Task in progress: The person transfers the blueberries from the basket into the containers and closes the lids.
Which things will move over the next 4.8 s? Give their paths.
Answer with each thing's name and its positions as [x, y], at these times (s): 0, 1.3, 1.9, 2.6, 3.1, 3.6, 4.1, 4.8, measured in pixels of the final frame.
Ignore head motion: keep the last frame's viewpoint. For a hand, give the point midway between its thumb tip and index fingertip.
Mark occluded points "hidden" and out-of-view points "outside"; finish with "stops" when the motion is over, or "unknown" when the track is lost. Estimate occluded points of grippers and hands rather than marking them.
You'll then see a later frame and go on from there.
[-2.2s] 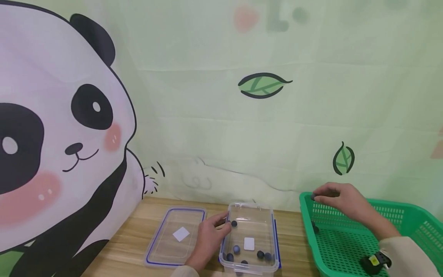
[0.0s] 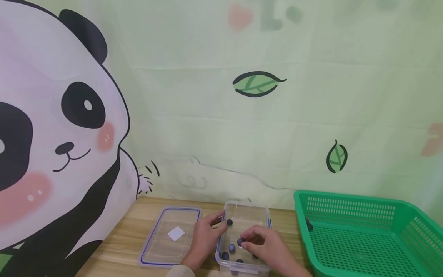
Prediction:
dark blueberry: [240, 242] [230, 228] stops
dark blueberry: [310, 228] [310, 228] [310, 228] [310, 228] [310, 228] [310, 228] [311, 227] [309, 216]
right hand: [236, 234] [255, 209] [293, 180] [297, 191] [295, 204] [300, 213] [300, 219] [301, 208]

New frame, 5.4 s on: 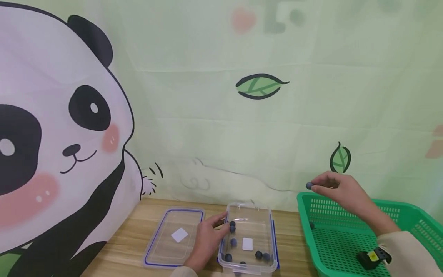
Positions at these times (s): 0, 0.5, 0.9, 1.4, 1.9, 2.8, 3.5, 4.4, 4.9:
dark blueberry: [309, 185] [288, 187] [257, 213] [242, 236] [244, 237] [229, 247] stops
right hand: [302, 183] [283, 184] [254, 209] [240, 229] [242, 230] [243, 223] [274, 184] [306, 190] [306, 207]

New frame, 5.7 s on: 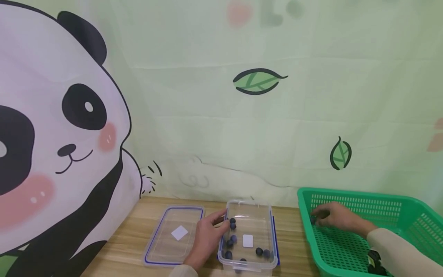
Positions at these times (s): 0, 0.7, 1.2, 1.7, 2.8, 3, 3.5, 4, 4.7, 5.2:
dark blueberry: [313, 220] [314, 224] [314, 224] [314, 198] [261, 209] [251, 218] [232, 249] stops
left hand: [225, 210] [225, 210] [225, 210] [225, 210] [225, 210] [225, 210] [225, 210] [226, 209] [205, 196] [178, 192]
right hand: [304, 214] [304, 217] [305, 216] [305, 195] [257, 205] [248, 213] [245, 222] [244, 223] [228, 214] [197, 216]

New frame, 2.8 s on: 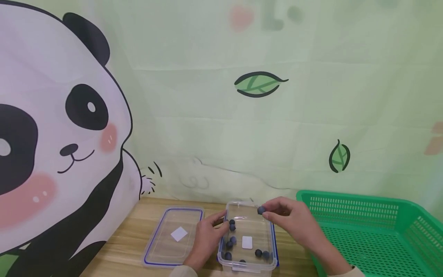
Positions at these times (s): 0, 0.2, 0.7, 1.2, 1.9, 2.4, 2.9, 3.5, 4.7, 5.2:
dark blueberry: [261, 210] [251, 219] [232, 250] stops
clear plastic lid with blue seal: [176, 236] [176, 236] [176, 236] [176, 236] [176, 236] [176, 236] [176, 236] [175, 236] [187, 211] [214, 207]
left hand: [225, 211] [225, 211] [225, 211] [226, 210] [205, 197] [179, 193] [161, 203] [159, 218] [169, 196] [192, 191]
right hand: [257, 206] [248, 214] [245, 223] [244, 224] [228, 215] [197, 217] [189, 222] [193, 230] [209, 201] [234, 196]

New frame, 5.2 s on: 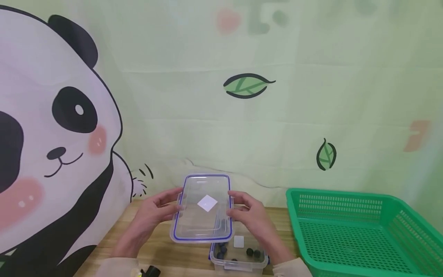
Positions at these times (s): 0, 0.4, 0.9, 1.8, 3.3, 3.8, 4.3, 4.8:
clear plastic lid with blue seal: [204, 207] [227, 204] [234, 203] [239, 187] [238, 221] [239, 224] [237, 226] [230, 226]
clear plastic container with blue latches: [239, 239] [239, 239] [239, 239] [239, 239] [239, 239] [239, 239] [236, 237] [230, 237]
left hand: [183, 192] [202, 191] [206, 187] [210, 187] [215, 208] [215, 213] [214, 214] [208, 213]
right hand: [225, 196] [244, 196] [252, 192] [258, 186] [255, 209] [253, 213] [252, 218] [247, 213]

